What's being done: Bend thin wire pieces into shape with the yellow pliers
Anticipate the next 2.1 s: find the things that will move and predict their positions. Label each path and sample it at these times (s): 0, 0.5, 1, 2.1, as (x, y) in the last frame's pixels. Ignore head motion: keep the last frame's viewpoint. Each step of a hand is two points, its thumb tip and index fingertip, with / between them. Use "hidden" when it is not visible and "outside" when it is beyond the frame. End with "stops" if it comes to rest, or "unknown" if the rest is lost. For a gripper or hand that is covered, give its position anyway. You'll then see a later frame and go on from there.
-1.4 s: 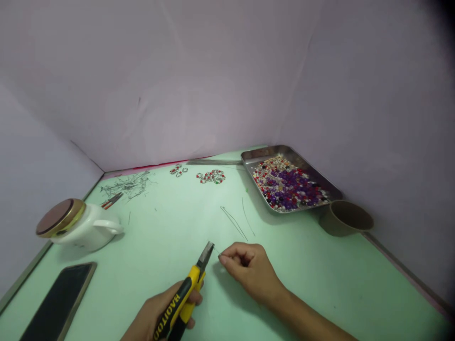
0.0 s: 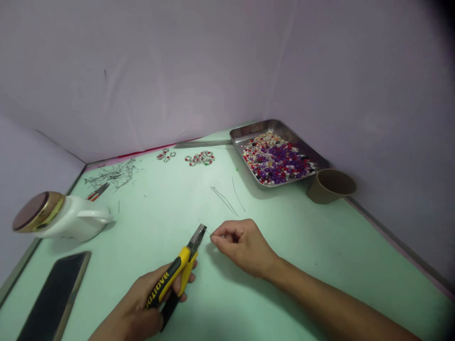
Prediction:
left hand: (173, 308)/(178, 293) (175, 304)/(180, 288) (176, 287)/(178, 285) (171, 305)/(176, 290)

